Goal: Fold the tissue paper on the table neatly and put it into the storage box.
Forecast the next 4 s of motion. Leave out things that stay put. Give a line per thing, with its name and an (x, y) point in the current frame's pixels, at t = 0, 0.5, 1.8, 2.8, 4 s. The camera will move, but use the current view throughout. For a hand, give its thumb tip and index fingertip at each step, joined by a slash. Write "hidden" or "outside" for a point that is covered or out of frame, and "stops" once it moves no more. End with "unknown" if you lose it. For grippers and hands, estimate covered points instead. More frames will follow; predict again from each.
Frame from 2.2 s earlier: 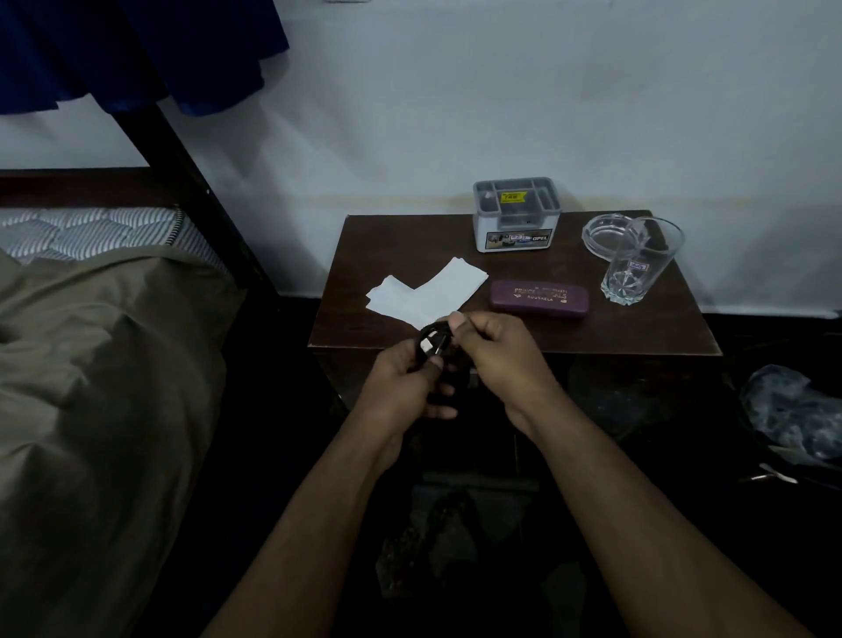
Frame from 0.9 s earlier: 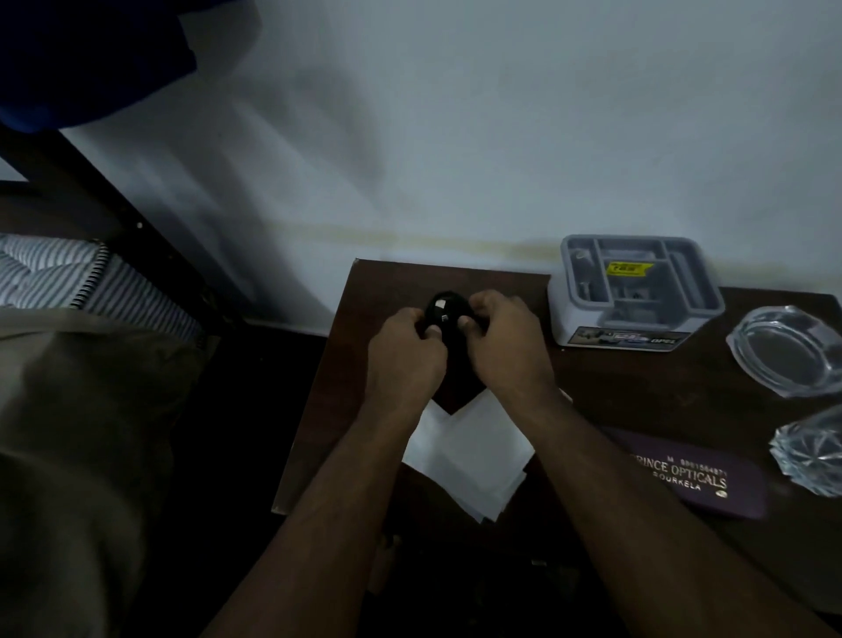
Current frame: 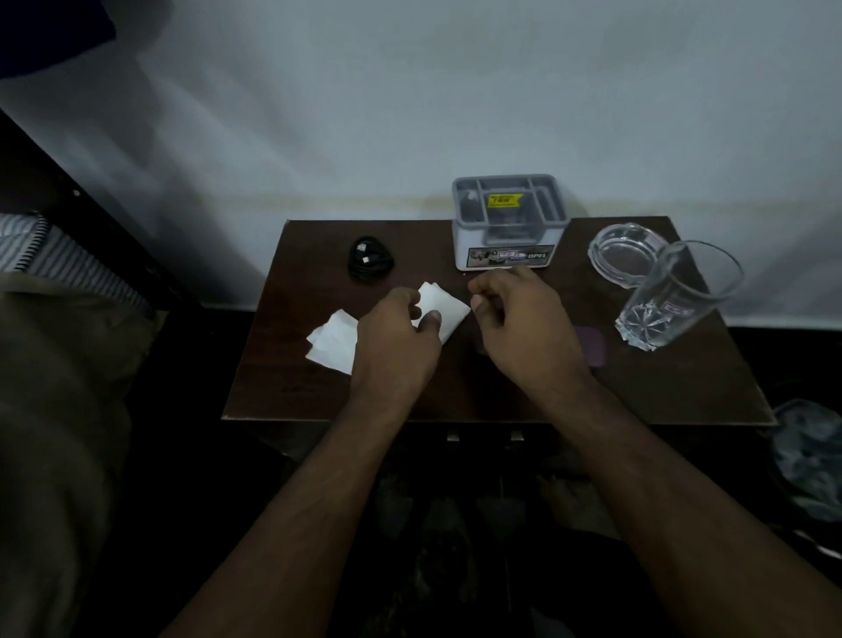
white tissue paper: (438, 313) (418, 337) (426, 309) (341, 307) (364, 295)
left hand: (432, 309)/(413, 291) (408, 322)/(388, 301) (420, 296)/(421, 299) (311, 273)/(311, 268) (353, 291)/(374, 293)
right hand: (479, 297)/(471, 287) (431, 316)/(428, 306) (435, 274)/(450, 267) (407, 335)/(402, 331) (387, 314)/(370, 282)

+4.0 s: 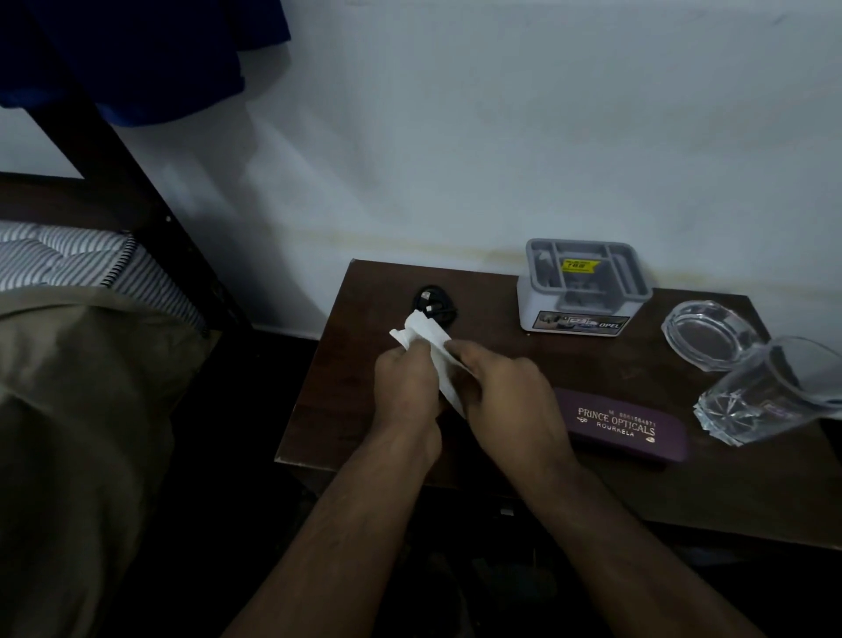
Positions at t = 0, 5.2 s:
white tissue paper: (435, 351) (530, 246)
right hand: (458, 374)/(443, 339) (564, 276)/(584, 245)

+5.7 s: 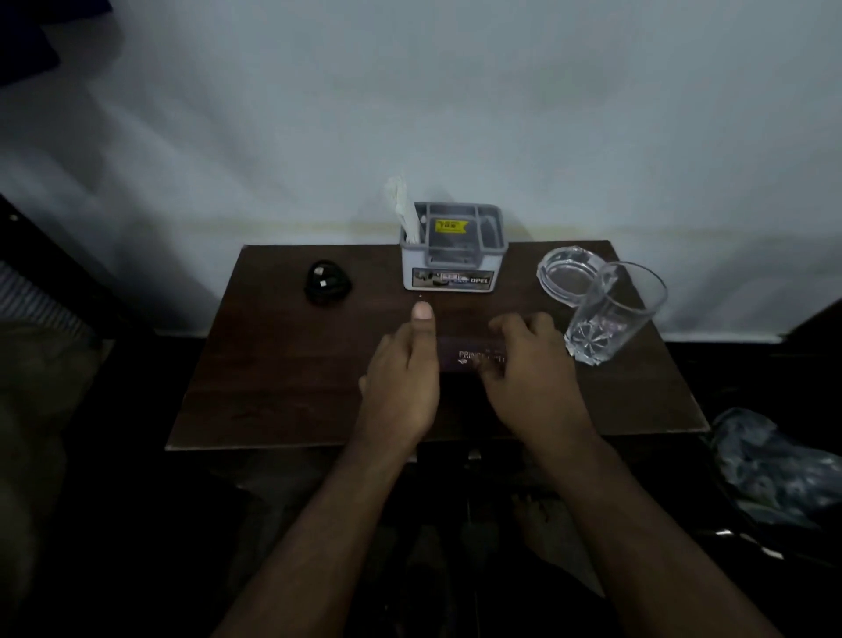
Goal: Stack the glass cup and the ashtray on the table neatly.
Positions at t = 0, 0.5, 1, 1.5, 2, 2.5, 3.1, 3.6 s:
purple glasses case: (476, 357) (477, 357) (436, 355) stops
clear glass cup: (613, 314) (613, 314) (613, 314) (624, 308) (621, 240) (597, 238) stops
left hand: (417, 302)/(442, 329) (444, 311)/(446, 345) (519, 294)/(523, 324) (610, 293)/(615, 285) (601, 239)/(591, 228) (565, 231)/(584, 218) (544, 203)/(547, 194) (386, 210)/(360, 199)
right hand: (477, 359)/(491, 321) (473, 371)/(511, 333) (573, 330)/(569, 296) (583, 331)/(670, 290) (594, 253)/(649, 227) (575, 252)/(618, 226) (581, 235)/(599, 235) (459, 245)/(473, 217)

